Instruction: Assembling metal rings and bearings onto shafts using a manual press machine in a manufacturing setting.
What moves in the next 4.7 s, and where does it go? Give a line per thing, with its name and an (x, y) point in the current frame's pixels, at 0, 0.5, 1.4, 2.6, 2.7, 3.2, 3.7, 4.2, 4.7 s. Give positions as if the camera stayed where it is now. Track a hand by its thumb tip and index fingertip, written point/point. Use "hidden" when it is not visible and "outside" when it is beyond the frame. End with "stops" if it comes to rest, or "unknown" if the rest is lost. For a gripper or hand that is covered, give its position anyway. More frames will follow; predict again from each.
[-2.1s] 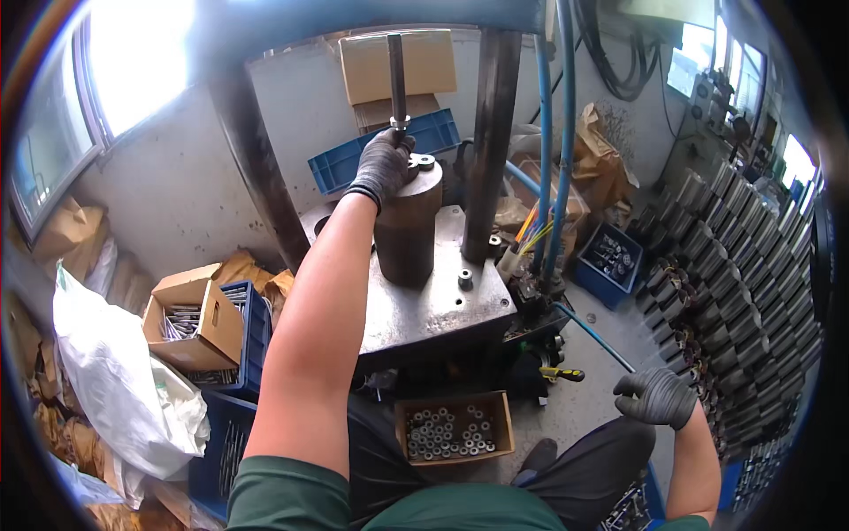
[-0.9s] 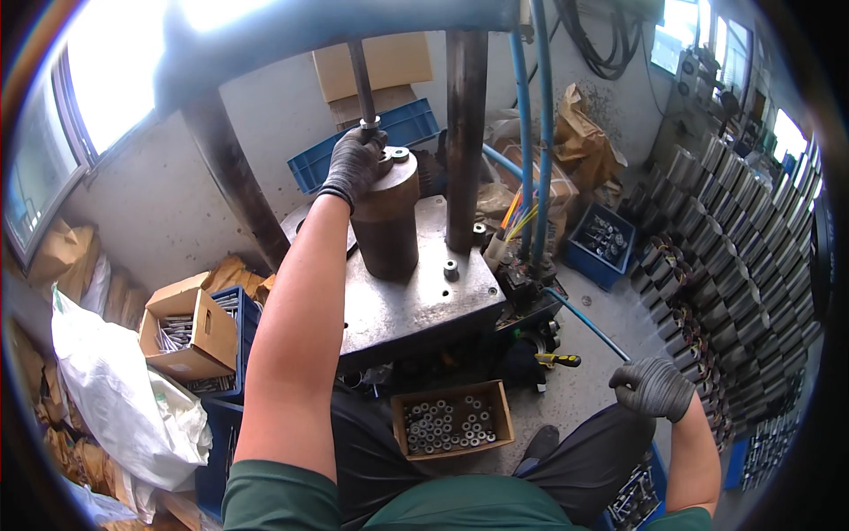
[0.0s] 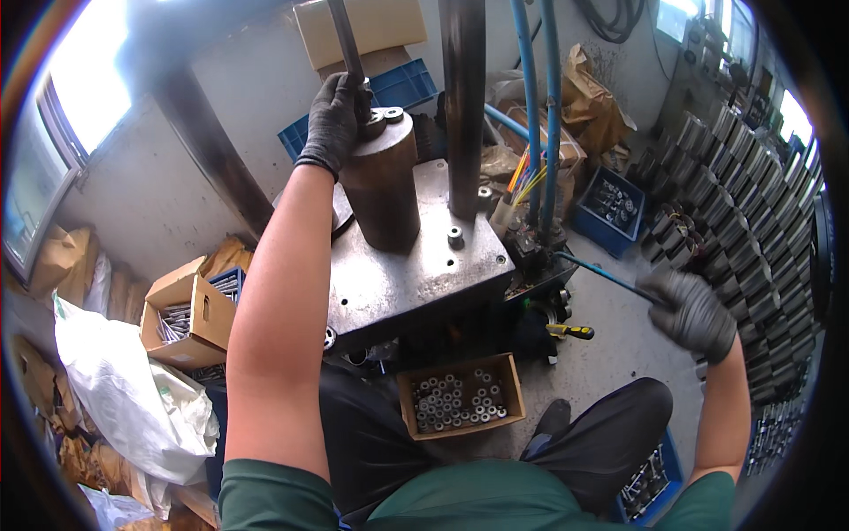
blue press lever with steel ball knob: (614, 279) (610, 291) (611, 294) (609, 291) (611, 288) (615, 211) (608, 209) (614, 221) (608, 275)
slim steel pressing tube: (345, 40) (350, 47) (353, 51) (359, 52) (358, 50) (358, 51) (347, 48) (311, 147) (364, 225)
steel shaft with rotor and bearing: (365, 113) (369, 116) (369, 113) (374, 113) (374, 113) (374, 117) (365, 113) (384, 183) (394, 263)
small dark-faced bearing ring: (394, 115) (394, 115) (394, 115) (394, 115) (394, 115) (394, 115) (394, 115) (421, 175) (408, 267)
left hand: (354, 73)/(363, 80) (353, 75)/(369, 83) (360, 76)/(371, 84) (356, 90)/(372, 84) (357, 89)/(371, 83) (353, 87)/(366, 80) (372, 73)/(370, 82) (377, 167)/(376, 160) (398, 242)/(381, 220)
right hand: (657, 307)/(645, 286) (647, 349)/(642, 336) (647, 359)/(640, 346) (647, 353)/(641, 340) (653, 340)/(648, 324) (636, 109)/(644, 120) (630, 124)/(633, 127) (643, 145)/(645, 145) (638, 285)/(642, 266)

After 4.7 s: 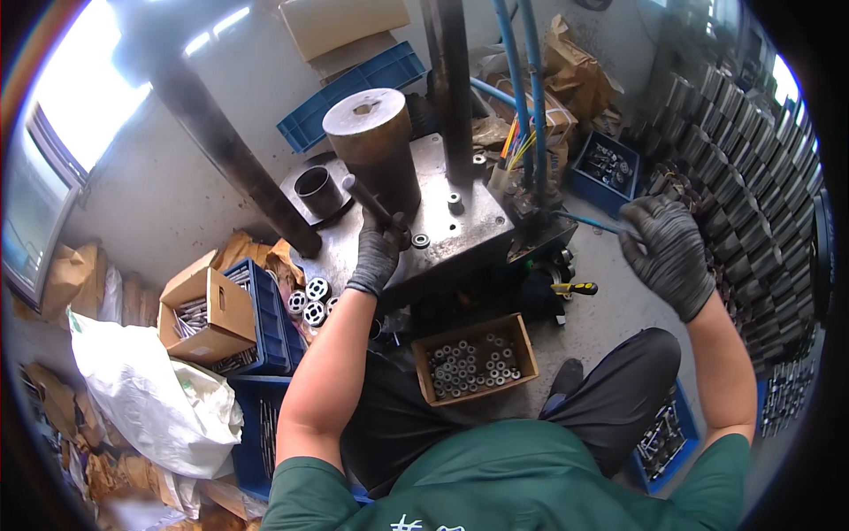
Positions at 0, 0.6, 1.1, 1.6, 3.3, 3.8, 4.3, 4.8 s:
slim steel pressing tube: (367, 200) (297, 188) (359, 231) (340, 245) stops
steel shaft with rotor and bearing: (398, 234) (409, 234) (453, 226) (478, 226) hidden (442, 208) (437, 217) hidden
left hand: (401, 213)/(382, 195) (346, 187)/(342, 185) (370, 241)/(356, 224) (414, 209)/(416, 203) (398, 194)/(391, 189) (388, 203)/(381, 201) (400, 206)/(395, 201) (382, 197)/(378, 195)
right hand: (628, 229)/(629, 211) (403, 229)/(398, 219) (457, 220)/(451, 214) (485, 200)/(482, 209) outside (445, 207)/(448, 199) (427, 199)/(433, 201) (634, 96)/(629, 94)

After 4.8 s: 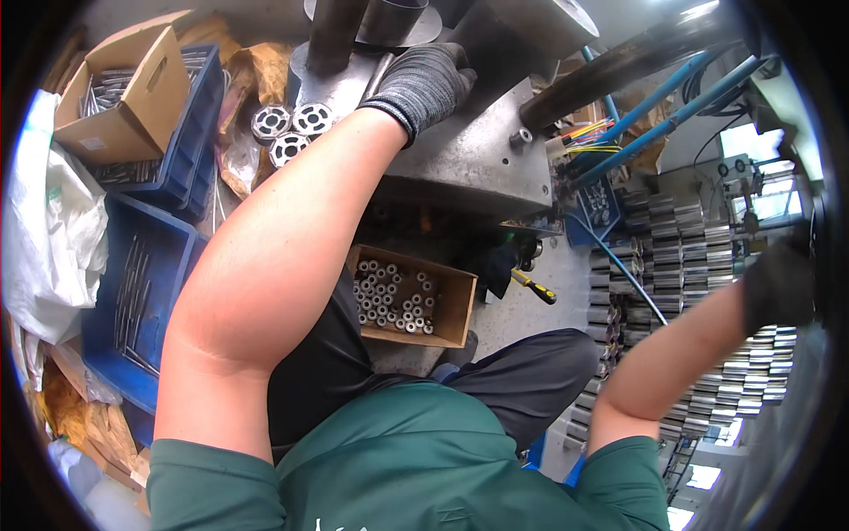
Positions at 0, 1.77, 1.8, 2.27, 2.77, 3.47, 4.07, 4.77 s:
steel shaft with rotor and bearing: hidden hidden hidden (544, 162) (648, 165) (508, 128) (505, 115) (507, 146)
left hand: (483, 74)/(472, 68) (480, 90)/(469, 82) (487, 86)/(476, 77) (490, 92)/(479, 83) (499, 89)/(487, 80) (510, 137)/(501, 117) (490, 161)/(499, 143) (490, 189)/(508, 171)

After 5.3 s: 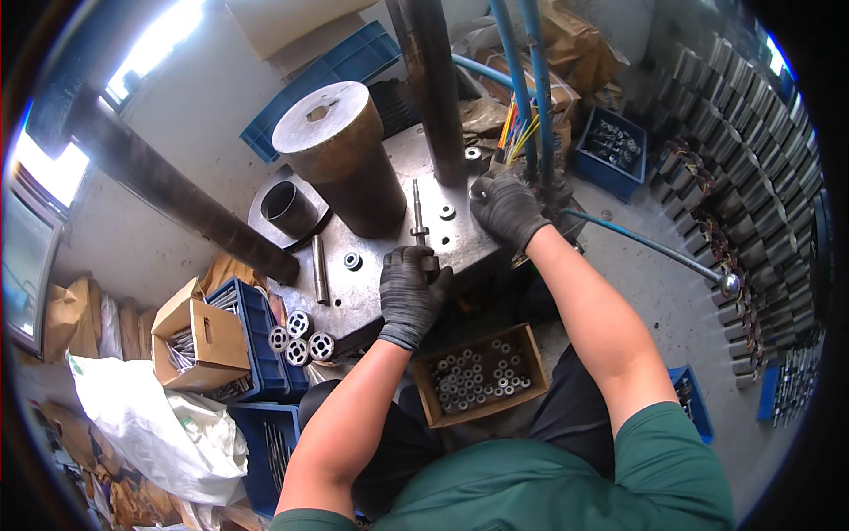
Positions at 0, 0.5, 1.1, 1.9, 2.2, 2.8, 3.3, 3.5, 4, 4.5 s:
steel shaft with rotor and bearing: (419, 231) (417, 234) (445, 242) (495, 255) (492, 261) (480, 251) (475, 213) (489, 203) (497, 202) (496, 206)
left hand: (442, 271)/(425, 252) (439, 271)/(417, 254) (455, 286)/(420, 253) (460, 301)/(464, 266) (435, 285)/(483, 277) (422, 267)/(484, 280) (387, 238)/(401, 231) stops
right hand: (477, 202)/(479, 192) (446, 209)/(452, 199) (468, 169)/(441, 176) (499, 231)/(491, 225) (492, 234)/(487, 228) (469, 250)/(465, 241) (463, 212)/(469, 216) (469, 201)/(482, 207) (491, 185)/(503, 194) (488, 195)/(495, 201)

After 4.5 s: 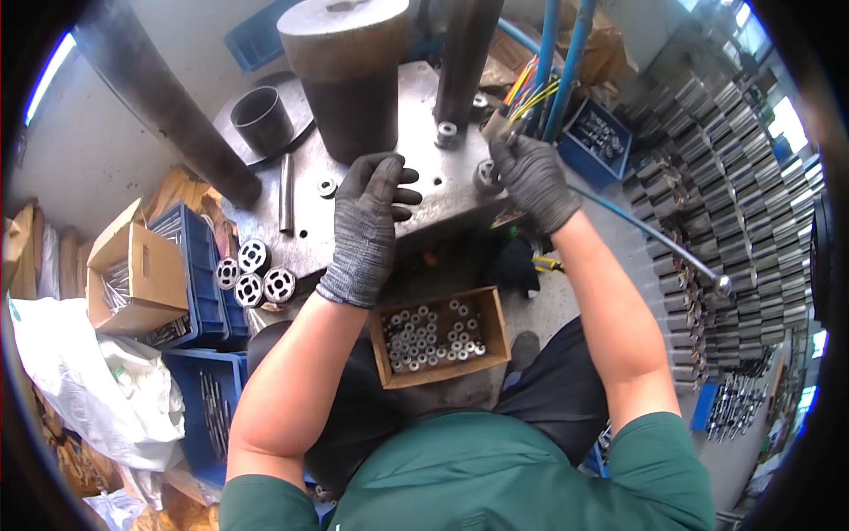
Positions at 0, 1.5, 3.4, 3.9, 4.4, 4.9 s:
steel shaft with rotor and bearing: (503, 157) (694, 102) (484, 156) (671, 74) (581, 98) (506, 159)
left hand: (398, 154)/(408, 156) (408, 160)/(414, 161) (399, 158)/(407, 159) (406, 153)/(411, 154) (415, 158)/(420, 159) (424, 156)/(426, 154)
right hand: (500, 144)/(501, 152) (648, 95)/(657, 77) (471, 148)/(464, 157) (677, 67)/(654, 42) (569, 107)/(567, 82) (502, 136)/(501, 145)

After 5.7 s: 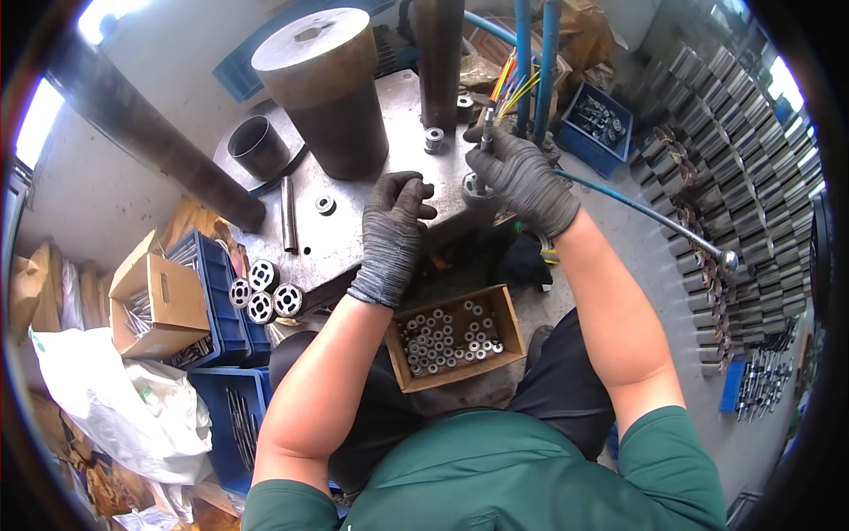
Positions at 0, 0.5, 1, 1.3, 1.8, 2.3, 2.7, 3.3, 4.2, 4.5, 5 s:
steel shaft with rotor and bearing: (484, 157) (554, 94) (485, 154) (484, 153) (464, 166) (458, 195) (445, 195) (449, 208) (508, 233) (510, 238) (504, 260)
left hand: (417, 180)/(421, 177) (412, 177)/(414, 173) (406, 171)/(408, 168) (410, 178)/(413, 173) (418, 187)/(416, 173) (475, 201)/(463, 176) (477, 208)/(474, 197) (455, 208)/(472, 214) (501, 288)/(495, 244) (495, 327)/(502, 270) (504, 363)/(512, 313)
right hand: (471, 145)/(473, 141) (507, 120)/(495, 95) (481, 151)/(482, 145) (478, 138)/(475, 137) (455, 161)/(455, 149) (464, 190)/(480, 132) (508, 248)/(501, 183) (485, 285)/(487, 197) (527, 284)/(526, 249) (532, 329)/(533, 277) (521, 350)/(523, 311)

